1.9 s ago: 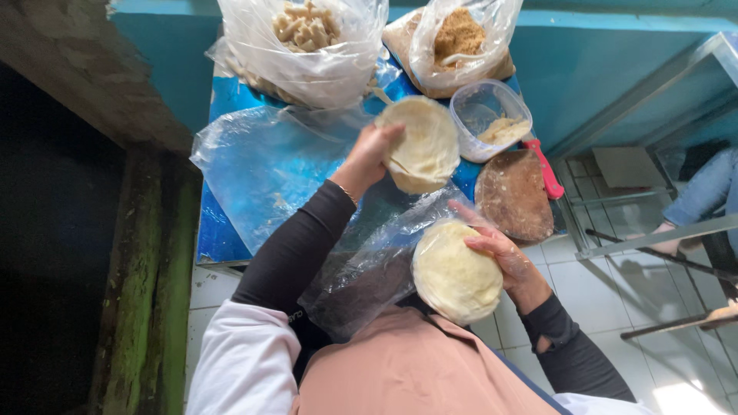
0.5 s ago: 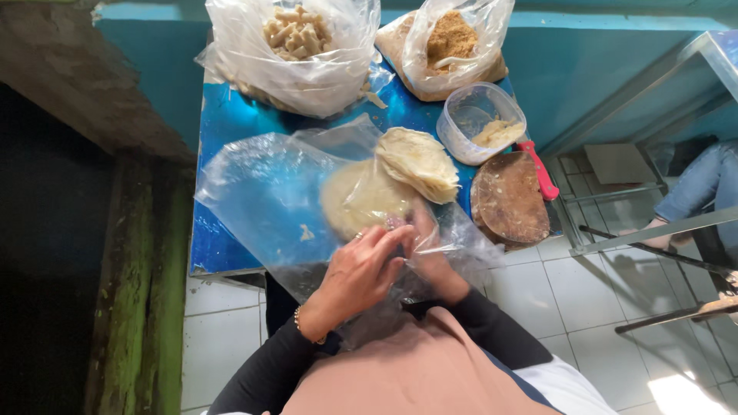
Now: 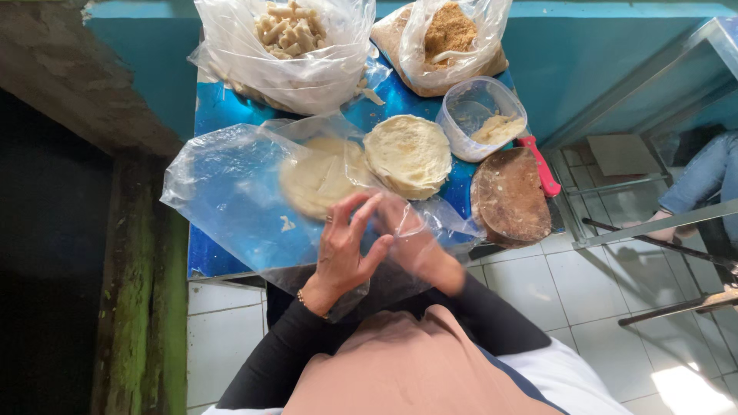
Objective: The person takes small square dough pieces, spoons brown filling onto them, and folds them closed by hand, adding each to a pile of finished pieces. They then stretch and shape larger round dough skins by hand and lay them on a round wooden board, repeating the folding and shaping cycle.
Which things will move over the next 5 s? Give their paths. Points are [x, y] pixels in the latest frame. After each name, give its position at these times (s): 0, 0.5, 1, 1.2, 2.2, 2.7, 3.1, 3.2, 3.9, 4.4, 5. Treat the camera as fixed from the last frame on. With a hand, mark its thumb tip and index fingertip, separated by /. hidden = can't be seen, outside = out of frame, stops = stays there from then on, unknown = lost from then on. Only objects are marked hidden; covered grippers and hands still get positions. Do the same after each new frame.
stack of yellowish round dough skins: [325, 178] [325, 178] [325, 178] [309, 170] [257, 168] stops
large clear plastic bag: [306, 213] [294, 223] [289, 219] [279, 213] [198, 201] [207, 201] stops
clear plastic tub of paste: [481, 119] [481, 119] [481, 119] [481, 119] [481, 119] [481, 119] [481, 119] [481, 119] [490, 108] [492, 100] [491, 101]
left hand: [391, 240]/[381, 204] [370, 276]/[368, 264] [317, 239]/[311, 204] [267, 216]/[273, 181] [293, 128]/[283, 113] [341, 132]/[331, 125] [380, 168]/[363, 150] [382, 171]/[373, 148] [378, 169]/[376, 138] [380, 166]/[377, 137] [383, 174]/[382, 135]
right hand: [379, 227]/[375, 193] [415, 216]/[415, 204] [400, 215]/[408, 179] [400, 202]/[400, 165] [313, 291]/[298, 274] [373, 212]/[378, 187] [389, 193]/[399, 166] [390, 194]/[398, 172] [463, 130]/[465, 124] [449, 127]/[465, 104] [458, 182]/[466, 170]

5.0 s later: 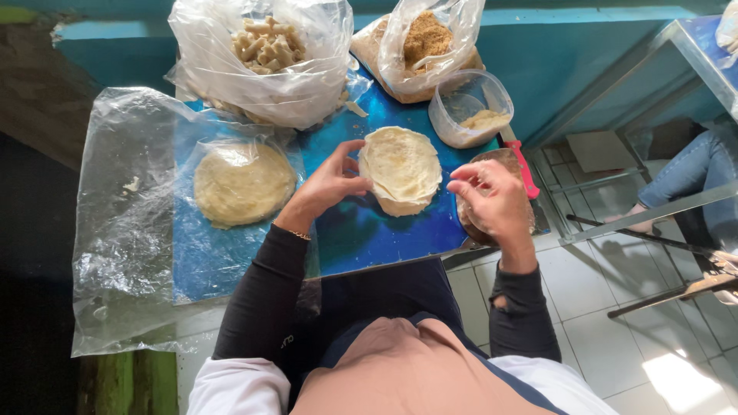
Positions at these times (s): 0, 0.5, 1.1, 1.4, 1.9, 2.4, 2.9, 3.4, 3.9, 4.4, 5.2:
stack of pale round dough skins: [399, 169] [400, 168] [402, 169] [403, 170] [403, 174] [406, 182] [405, 183] [404, 178] [390, 182] [381, 185] [377, 192]
left hand: [370, 183]/[366, 145] [371, 183]/[367, 146] [371, 190]/[367, 147] [366, 163]/[365, 153] [373, 170]/[377, 164] [381, 194]/[383, 179] [383, 195]/[384, 180] [384, 178]/[386, 171] [372, 170]/[381, 157] [360, 167]/[367, 167] [388, 179]/[399, 166]
right hand: [444, 187]/[451, 175] [386, 192]/[392, 182] [389, 182]/[393, 177] [373, 176]/[380, 169] [396, 171]/[396, 168] [394, 193]/[398, 188] [398, 193]/[402, 190] [398, 219]/[404, 179] [426, 162]/[432, 138] [416, 195]/[422, 185] [407, 173]/[412, 173]

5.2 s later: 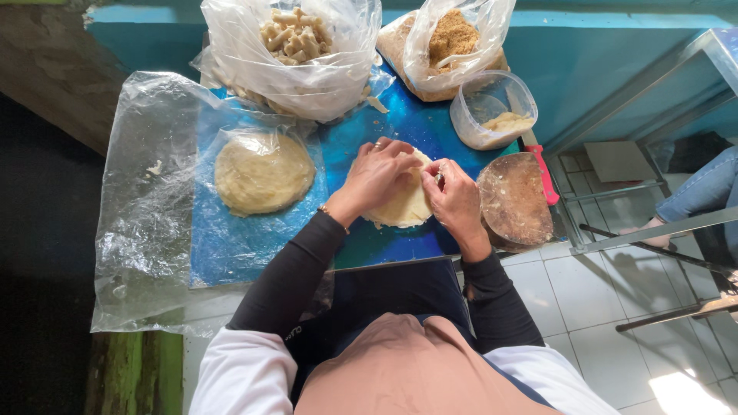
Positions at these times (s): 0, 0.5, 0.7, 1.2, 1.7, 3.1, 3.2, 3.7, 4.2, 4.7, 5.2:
thin round dough skin: hidden [405, 181] [398, 183] [401, 182] [404, 182] [389, 192] [407, 193] [492, 203] [501, 214] [504, 210] [505, 208]
left hand: [404, 177]/[415, 165] [400, 180]/[407, 171] [391, 175]/[393, 166] [404, 175]/[398, 164] [409, 160]/[403, 152] [373, 181]/[378, 170] [386, 180]/[389, 170] [491, 179]/[487, 178] [495, 184]/[491, 182] [484, 203]/[495, 196] [496, 212]/[500, 177]
right hand: [423, 173]/[428, 173] [413, 185]/[416, 179] [411, 190]/[415, 179] [421, 182]/[422, 179] [432, 168]/[429, 169] [412, 190]/[421, 182] [430, 191]/[438, 182] [524, 188]/[528, 187] [534, 200]/[533, 200] [532, 198]/[541, 197] [527, 204]/[522, 194]

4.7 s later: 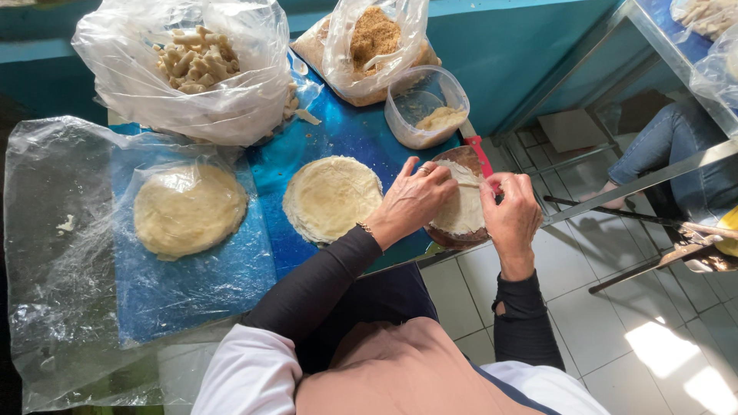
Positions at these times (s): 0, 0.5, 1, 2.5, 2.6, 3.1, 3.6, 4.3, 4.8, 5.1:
left hand: [439, 197]/[448, 188] [451, 204]/[450, 170] [451, 212]/[459, 186] [451, 212]/[458, 195] [452, 214]/[464, 196] [461, 244]/[474, 223] [458, 246]/[473, 231] [390, 221]/[396, 212] [353, 219]/[353, 209] [372, 224]/[367, 215]
right hand: [485, 185]/[493, 183] [479, 192]/[473, 183] [482, 177]/[483, 172] [488, 171]/[489, 166] [491, 169]/[491, 164] [482, 217]/[489, 210] [493, 197]/[500, 195] [461, 203]/[462, 191] [381, 217]/[382, 210] [385, 215]/[384, 207]

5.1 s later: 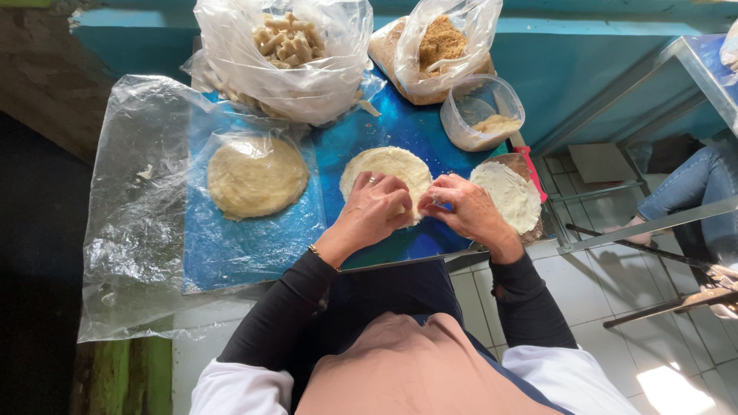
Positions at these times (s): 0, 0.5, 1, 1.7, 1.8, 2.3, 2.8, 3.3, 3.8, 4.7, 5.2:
thin round dough skin: hidden hidden hidden [385, 181] [385, 180] [385, 183] [385, 182] [386, 176] [385, 176] [389, 167] [411, 156]
left hand: [409, 220]/[406, 211] [403, 221]/[403, 210] [408, 216]/[405, 207] [406, 209]/[399, 206] [405, 215]/[396, 204] [383, 224]/[380, 208] [371, 211]/[364, 196] [391, 202]/[388, 201] [371, 192]/[369, 187] [369, 168]/[366, 165] [374, 182]/[363, 154]
right hand: [423, 213]/[423, 205] [418, 215]/[418, 206] [414, 205]/[419, 199] [421, 200]/[418, 191] [420, 196]/[416, 189] [416, 213]/[413, 201] [408, 205]/[411, 199] [401, 193]/[405, 186] [402, 188]/[404, 180] [380, 182]/[387, 165] [417, 135]/[422, 131]

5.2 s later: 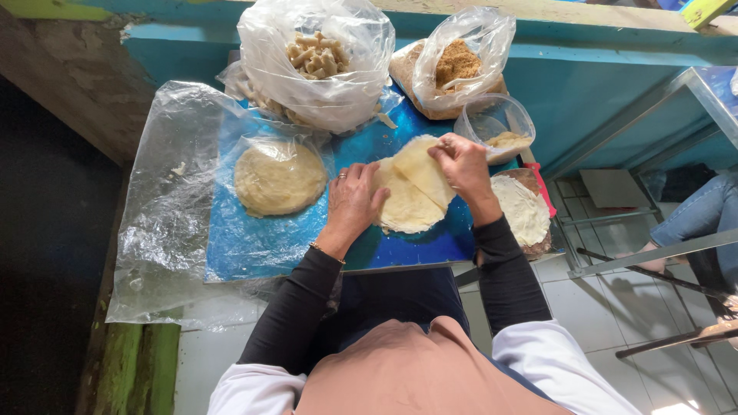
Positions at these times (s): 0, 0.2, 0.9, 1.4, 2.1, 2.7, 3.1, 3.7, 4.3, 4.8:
thin round dough skin: [423, 169] [432, 165] [394, 167] [401, 164] [409, 167] [397, 178] stops
left hand: [386, 193]/[377, 165] [386, 193]/[377, 168] [356, 135]/[401, 138] [368, 145]/[390, 143] [380, 165]/[382, 162] stops
right hand: [430, 150]/[435, 146] [448, 144]/[453, 143] [399, 186]/[398, 172] [430, 136]/[425, 134] [432, 130]/[430, 128] [394, 171]/[393, 169] stops

